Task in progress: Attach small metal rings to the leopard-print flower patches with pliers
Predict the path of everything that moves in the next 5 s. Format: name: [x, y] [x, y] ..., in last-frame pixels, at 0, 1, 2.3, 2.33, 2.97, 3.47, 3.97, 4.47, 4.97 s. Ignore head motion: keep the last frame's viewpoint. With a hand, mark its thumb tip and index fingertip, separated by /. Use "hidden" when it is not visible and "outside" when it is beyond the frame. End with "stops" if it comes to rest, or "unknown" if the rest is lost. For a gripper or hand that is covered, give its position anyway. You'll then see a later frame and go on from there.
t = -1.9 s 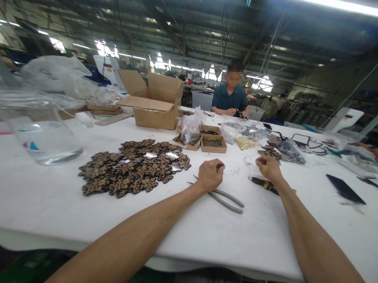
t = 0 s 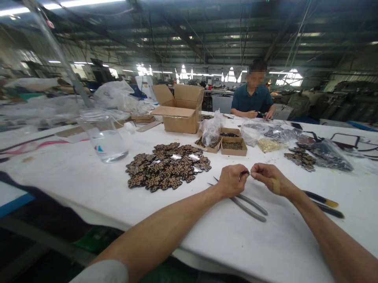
yellow and black pliers: [313, 200] [313, 200] [313, 200] [313, 200] [302, 189] [284, 169] [277, 166] [263, 169] [254, 170]
leopard-print flower patch: [244, 173] [243, 172] [244, 170] [243, 170] [238, 166] [237, 164] [236, 161] [240, 163] [241, 165]
small metal ring: [250, 173] [248, 172] hidden hidden hidden hidden hidden hidden [246, 166]
left hand: [248, 176]/[249, 175] [247, 175]/[248, 174] [245, 173]/[248, 172] [245, 172]/[247, 172] [240, 168]/[242, 166] [238, 166]/[240, 165] [238, 163]/[239, 163] [243, 166]/[244, 165] [244, 169]/[246, 167]
right hand: [253, 175]/[254, 177] [249, 172]/[251, 178] [257, 171]/[258, 175] [261, 172]/[262, 174] [293, 177]/[296, 178] [277, 169]/[277, 168] [271, 167]/[272, 163] [268, 175]/[264, 157] [266, 177]/[260, 157]

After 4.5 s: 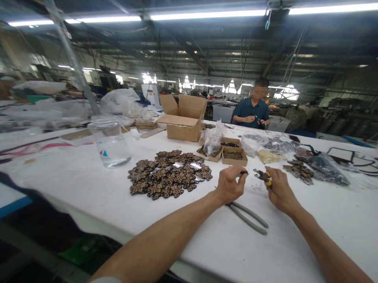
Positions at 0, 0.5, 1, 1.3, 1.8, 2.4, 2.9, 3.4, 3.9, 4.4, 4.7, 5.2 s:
yellow and black pliers: [267, 179] [262, 180] [263, 180] [264, 180] [266, 181] [267, 182] [267, 183] [267, 183] [268, 181] [287, 176] [291, 177] [294, 182]
leopard-print flower patch: [243, 173] [244, 176] [245, 177] [245, 177] [247, 179] [247, 180] [247, 180] [247, 181] [246, 178] [247, 182] [244, 183] [236, 178]
left hand: [246, 176]/[247, 176] [247, 179]/[249, 177] [249, 180]/[250, 179] [249, 181]/[250, 180] [250, 183]/[251, 182] [250, 183]/[252, 183] [250, 184]/[252, 183] [250, 184]/[251, 184] [250, 181]/[250, 180] [250, 178]/[249, 177] [246, 179]/[247, 178] [237, 173]/[239, 173]
right hand: [269, 186]/[266, 169] [268, 188]/[262, 168] [270, 188]/[262, 171] [272, 187]/[263, 172] [272, 184]/[266, 177] [273, 183]/[268, 179] [273, 184]/[269, 180] [273, 185]/[269, 181] [275, 186]/[265, 173] [289, 185]/[284, 171] [295, 185]/[291, 172] [301, 191]/[297, 183]

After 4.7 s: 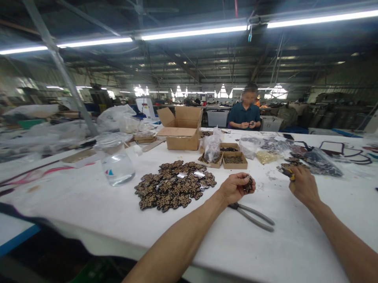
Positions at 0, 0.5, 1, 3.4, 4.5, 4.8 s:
yellow and black pliers: [289, 174] [293, 178] hidden hidden [321, 200] [321, 200]
leopard-print flower patch: [247, 185] [240, 181] [229, 171] hidden hidden hidden
leopard-print flower patch: hidden hidden hidden [273, 163] [248, 175] [247, 176]
left hand: [249, 181]/[250, 179] [241, 176]/[242, 176] [230, 173]/[231, 174] [244, 180]/[243, 182] [251, 178]/[246, 175] [251, 180]/[246, 176]
right hand: [294, 181]/[289, 169] [301, 186]/[296, 179] unknown

